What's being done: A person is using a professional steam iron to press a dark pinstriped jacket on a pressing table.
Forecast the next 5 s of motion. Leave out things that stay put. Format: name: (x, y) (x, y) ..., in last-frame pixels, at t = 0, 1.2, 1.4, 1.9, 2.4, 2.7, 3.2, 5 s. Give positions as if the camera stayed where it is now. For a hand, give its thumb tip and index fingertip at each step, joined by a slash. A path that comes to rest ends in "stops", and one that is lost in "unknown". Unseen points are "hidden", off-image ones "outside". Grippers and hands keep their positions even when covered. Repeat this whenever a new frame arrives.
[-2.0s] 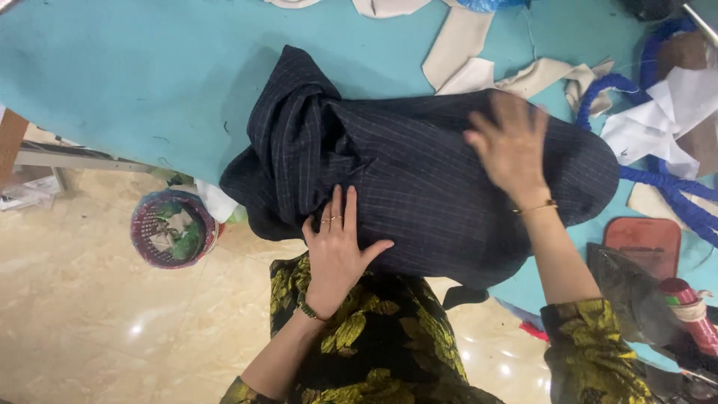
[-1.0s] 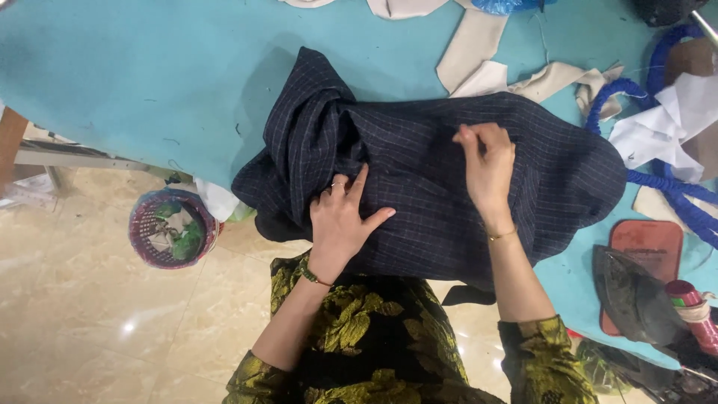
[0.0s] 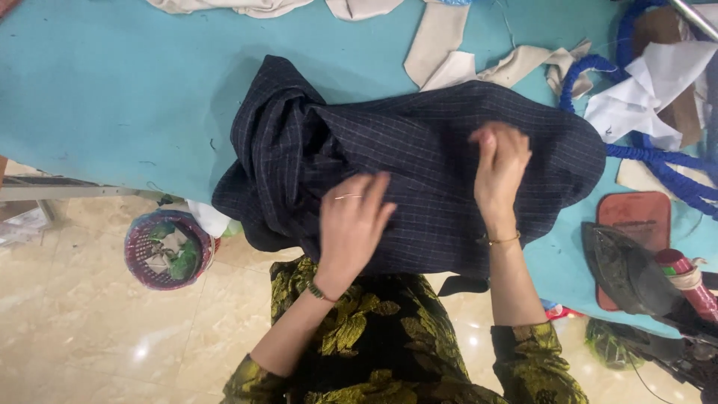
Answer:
dark pinstriped jacket: (404, 174) (415, 178) (405, 176) (386, 167) (387, 158) (387, 156) (406, 173) (321, 187)
steam iron with red handle: (648, 281) (655, 278) (647, 275) (451, 221) (442, 208) (448, 212) (516, 233) (670, 274)
left hand: (388, 203)/(376, 170) (363, 209)/(354, 171) (343, 202)/(326, 166) (308, 199)/(299, 170) (297, 203)/(288, 172) (295, 202)/(286, 171) (303, 209)/(292, 175) (135, 185)/(63, 185)
right hand: (480, 134)/(467, 152) (663, 273)/(699, 254) (658, 270)/(668, 250) (437, 218)/(453, 196) (412, 208)/(447, 190) (419, 213)/(446, 191) (493, 233)/(522, 212) unknown

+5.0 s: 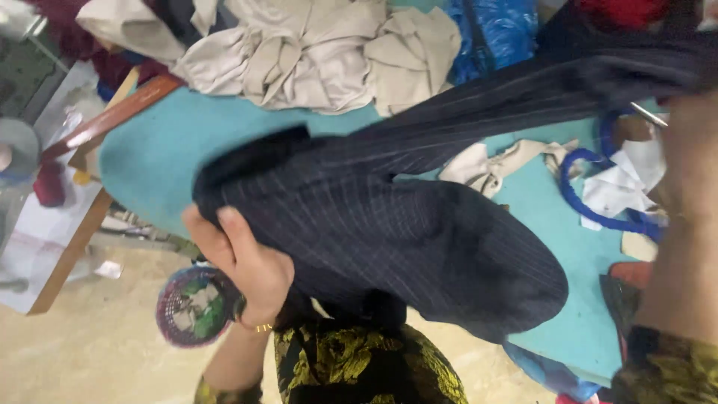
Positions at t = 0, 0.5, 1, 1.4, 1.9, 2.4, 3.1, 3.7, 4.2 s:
dark pinstriped jacket: (381, 224) (277, 90) (325, 164) (314, 165) (319, 152) (340, 126) (338, 132) (333, 142) (313, 150)

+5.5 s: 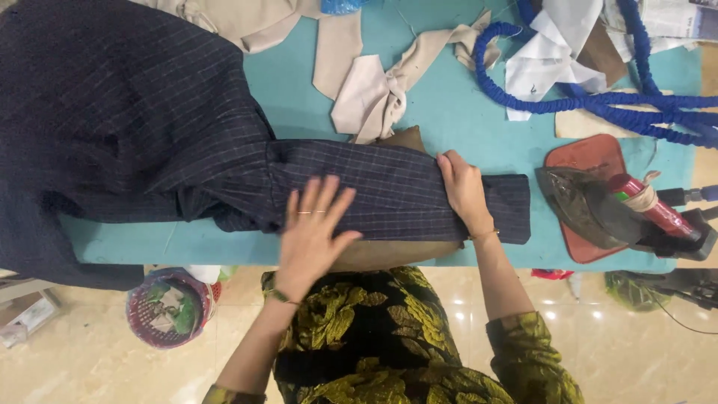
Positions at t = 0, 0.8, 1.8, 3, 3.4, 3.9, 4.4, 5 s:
dark pinstriped jacket: (174, 135) (184, 129) (194, 134) (209, 129) (196, 156) (164, 158) stops
steam iron with red handle: (617, 211) (617, 211) (617, 211) (617, 211) (617, 208) (455, 223) (376, 218) (364, 218)
left hand: (363, 236)/(356, 192) (350, 205)/(340, 167) (393, 233)/(392, 178) (361, 208)/(350, 170) (436, 290)/(444, 267) (265, 200)/(244, 195) (244, 204)/(243, 210) (238, 208)/(243, 210)
right hand: (439, 158)/(441, 167) (475, 243)/(484, 217) (473, 238)/(467, 245) (478, 251)/(490, 218) (620, 206)/(642, 192) (456, 221)/(469, 193) (360, 223)/(381, 203) (353, 225)/(372, 199)

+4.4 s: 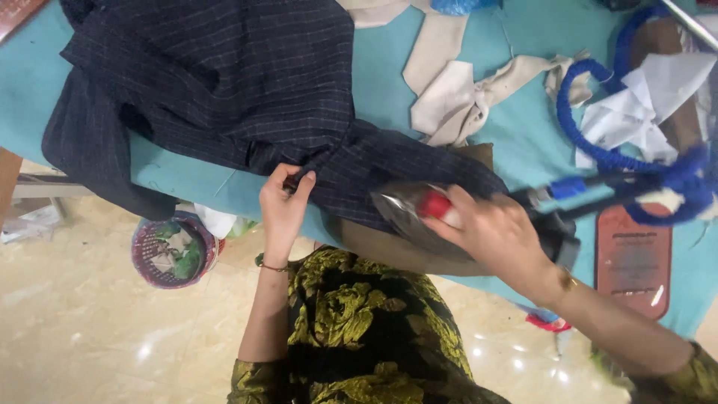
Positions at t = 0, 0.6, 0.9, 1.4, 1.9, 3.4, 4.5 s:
dark pinstriped jacket: (247, 101) (244, 103) (246, 101) (258, 104) (284, 98) (296, 25) (265, 115)
steam iron with red handle: (460, 224) (451, 221) (428, 208) (534, 249) (662, 283) (670, 289) (670, 289)
left hand: (308, 173)/(306, 178) (298, 175)/(301, 178) (299, 176)/(299, 176) (298, 175)/(301, 176) (312, 171)/(309, 178) (62, 37)/outside (424, 219)/(430, 182)
right hand: (425, 224)/(453, 211) (418, 224)/(445, 205) (402, 214)/(430, 192) (522, 265)/(544, 228) (667, 272)/(678, 277) outside (496, 231)/(510, 204)

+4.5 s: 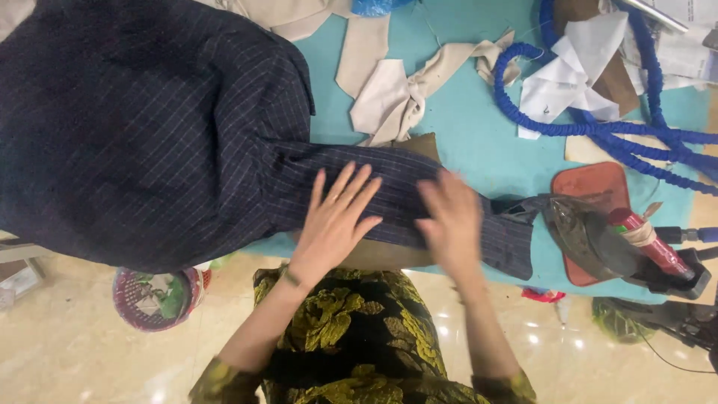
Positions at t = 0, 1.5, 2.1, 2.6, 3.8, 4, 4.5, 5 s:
dark pinstriped jacket: (191, 140) (219, 146) (198, 153) (204, 152) (191, 176) (172, 176) (166, 175) (164, 180)
steam iron with red handle: (619, 241) (619, 241) (619, 241) (619, 241) (489, 242) (392, 241) (371, 242) (352, 245)
left hand: (373, 215)/(370, 178) (379, 249)/(378, 220) (344, 242)/(323, 199) (405, 261)/(404, 218) (323, 252)/(302, 221) (263, 197)/(221, 168) (220, 187)/(211, 191) (207, 189)/(205, 202)
right hand: (449, 215)/(455, 187) (441, 253)/(452, 214) (434, 236)/(440, 205) (435, 241)/(436, 211) (490, 245)/(512, 220) (371, 239)/(401, 220) (372, 245)/(400, 223) (359, 245)/(381, 218)

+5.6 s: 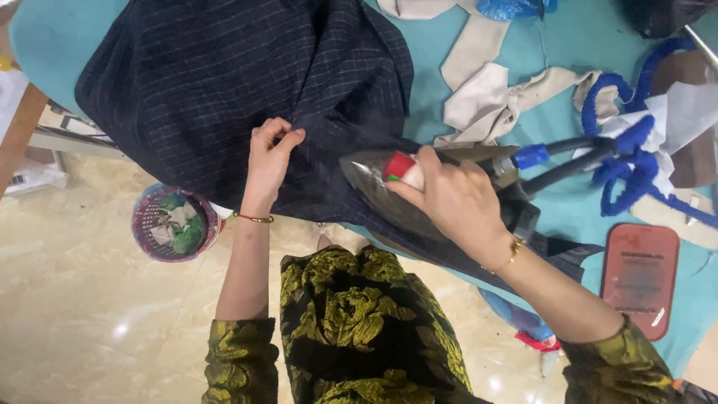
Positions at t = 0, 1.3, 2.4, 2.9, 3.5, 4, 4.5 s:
dark pinstriped jacket: (269, 112) (324, 103) (337, 81) (318, 67) (379, 16) (320, 111) (327, 114)
steam iron with red handle: (426, 193) outside stops
left hand: (302, 132)/(290, 146) (341, 156)/(330, 133) (358, 120)/(365, 108) (265, 38)/(269, 43) (262, 109)/(270, 131) (311, 231)/(327, 221) (399, 215)/(392, 191)
right hand: (390, 190)/(432, 167) (588, 273)/(611, 256) unknown

